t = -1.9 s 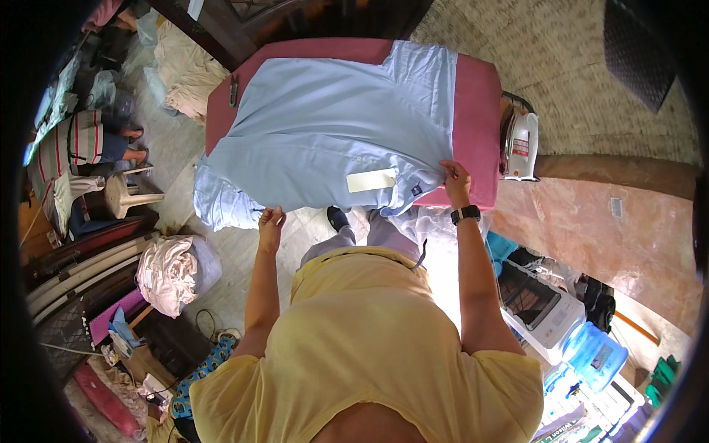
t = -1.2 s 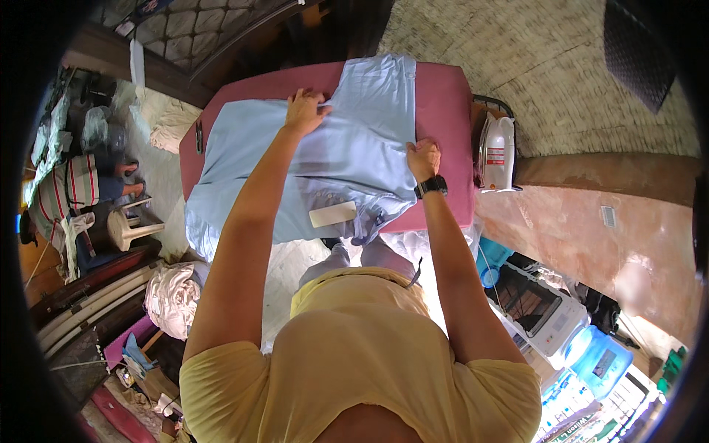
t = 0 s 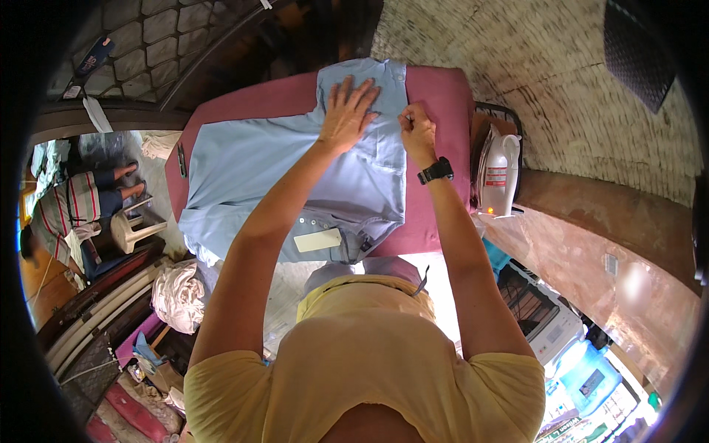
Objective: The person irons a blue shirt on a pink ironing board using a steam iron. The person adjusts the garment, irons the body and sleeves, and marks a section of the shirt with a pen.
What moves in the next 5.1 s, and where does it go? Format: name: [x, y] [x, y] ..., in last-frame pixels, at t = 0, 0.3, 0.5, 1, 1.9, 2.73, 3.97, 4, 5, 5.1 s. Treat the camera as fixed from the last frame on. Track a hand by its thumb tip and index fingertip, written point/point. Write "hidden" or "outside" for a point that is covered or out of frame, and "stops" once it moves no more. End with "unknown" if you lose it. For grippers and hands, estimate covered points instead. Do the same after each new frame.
light blue buttoned shirt: [316, 177] [306, 169] [306, 170] [309, 177] [309, 173] [306, 177] [306, 177] [306, 176] [292, 183] [293, 182]
white steam iron: [498, 173] [498, 173] [498, 173] [452, 139] [385, 112] [346, 109] [378, 130] [387, 134] [324, 116] [329, 117]
left hand: [373, 115]/[378, 92] [399, 139]/[399, 107] [406, 149]/[407, 116] [319, 91]/[306, 81] [329, 97]/[329, 71] [317, 114]/[305, 114] [311, 114]/[303, 113] [315, 114]/[306, 112] [407, 220]/[414, 200] [405, 218]/[411, 194]
right hand: [399, 119]/[404, 112] [431, 134]/[443, 130] [509, 152]/[529, 162] [446, 125]/[470, 127] [364, 99]/[396, 98] [330, 111]/[355, 90] [357, 136]/[374, 114] [369, 141]/[383, 117] [306, 123]/[333, 98] [314, 126]/[339, 101]

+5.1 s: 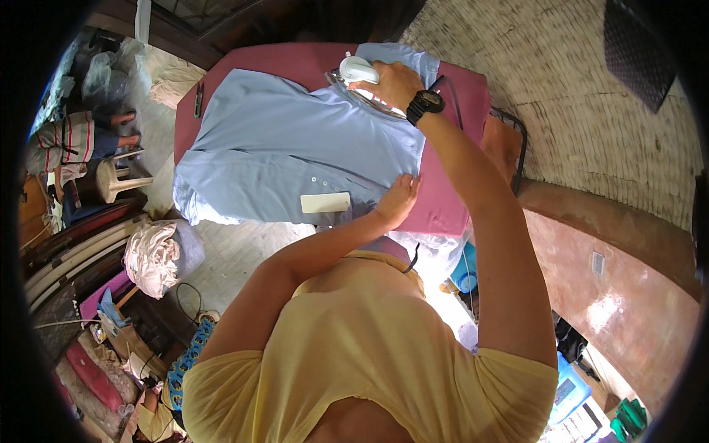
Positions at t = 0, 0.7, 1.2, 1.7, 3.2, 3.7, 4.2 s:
white steam iron: [367, 85] [434, 141] [417, 135] [398, 109] [433, 119] [377, 69] [427, 145]
left hand: [410, 199]/[421, 177] [346, 88]/[333, 77] [344, 90]/[334, 78] [339, 88]/[331, 79] [336, 79]/[337, 76] [337, 79]/[330, 81] [341, 95]/[329, 81]
right hand: [352, 89]/[377, 75] [422, 145]/[435, 130] [408, 140]/[426, 122] [386, 104]/[409, 100] [423, 106]/[444, 108] [365, 64]/[390, 57] [417, 149]/[433, 131]

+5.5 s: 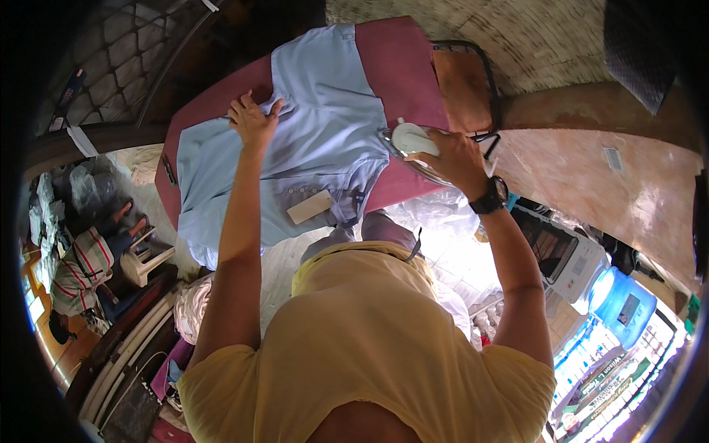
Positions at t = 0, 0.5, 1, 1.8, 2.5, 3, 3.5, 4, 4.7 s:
light blue buttoned shirt: [294, 144] [287, 151] [274, 155] [274, 155] [277, 155] [278, 155] [272, 153] [282, 153] [272, 155]
white steam iron: [421, 150] [386, 133] [360, 114] [307, 138] [342, 137] [341, 128] [288, 111] [337, 134] [279, 113]
left hand: [279, 100]/[261, 93] [266, 95]/[258, 91] [328, 142]/[323, 136] [228, 147]/[225, 142] [272, 96]/[265, 93] [275, 89]/[272, 85] [238, 104]/[236, 97] [269, 92]/[263, 89] [233, 115]/[225, 107]
right hand: [411, 158]/[425, 133] [376, 142]/[390, 116] [355, 124]/[368, 97] [294, 149]/[312, 126] [329, 155]/[340, 130] [331, 138]/[348, 118] [273, 114]/[297, 99] [322, 149]/[333, 124] [265, 114]/[287, 102]

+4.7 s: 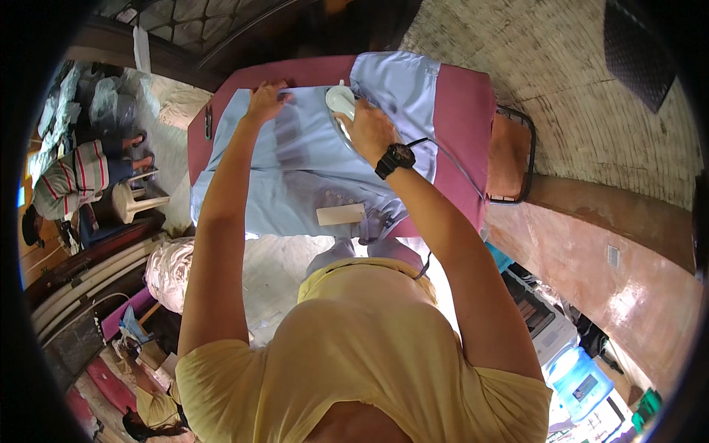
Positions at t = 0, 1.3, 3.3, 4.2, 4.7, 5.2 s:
light blue buttoned shirt: [316, 150] [334, 149] [201, 288] [274, 109] [314, 45] [333, 67]
white steam iron: [350, 116] [517, 162] [510, 177] stops
left hand: [293, 96]/[288, 85] [336, 91]/[329, 83] unknown
right hand: [336, 111]/[358, 109] [515, 145]/[527, 150] [459, 242]/[439, 210] unknown

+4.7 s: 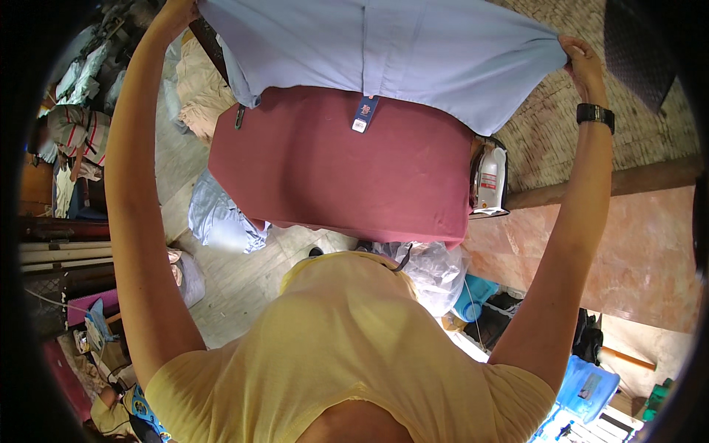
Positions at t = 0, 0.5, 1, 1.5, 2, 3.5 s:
light blue buttoned shirt: [371, 50] [379, 65] [376, 79] [364, 85] [352, 166] [353, 166]
left hand: outside outside [222, 10]/[217, 13] [190, 112]/[191, 112] [247, 208]/[244, 206] [332, 146]/[326, 129]
right hand: [561, 38]/[561, 36] [555, 54]/[555, 47] [526, 56]/[533, 57] [527, 141]/[530, 139] [454, 221]/[459, 221] [391, 159]/[402, 142]

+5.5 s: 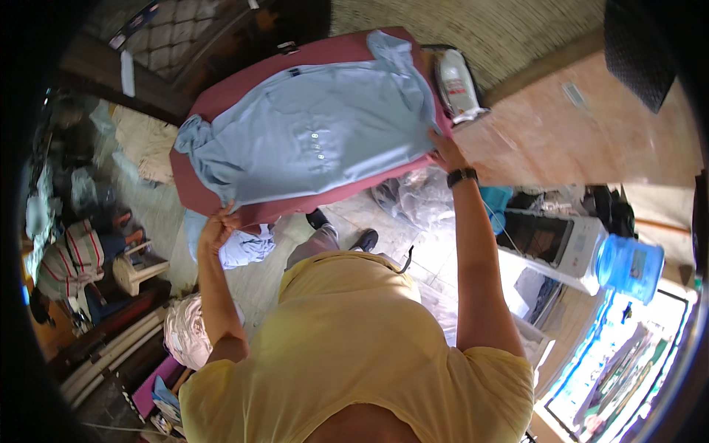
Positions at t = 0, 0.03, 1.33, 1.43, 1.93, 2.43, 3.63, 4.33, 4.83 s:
light blue buttoned shirt: [316, 127] [318, 129] [532, 371] [528, 382] [515, 405] [519, 409] [477, 414] [463, 400] [463, 400]
left hand: [228, 204]/[230, 207] [224, 199]/[225, 203] [619, 259]/[621, 254] [615, 296]/[618, 294] [578, 390]/[580, 390] [559, 420]/[561, 420] [499, 433]/[496, 435] [486, 421]/[487, 428] [474, 374]/[469, 382]
right hand: [428, 129]/[426, 135] [431, 124]/[426, 128] outside/[482, 441] outside outside [502, 431]/[504, 427] [503, 400]/[505, 393] [495, 356]/[493, 349] [462, 291]/[465, 284]

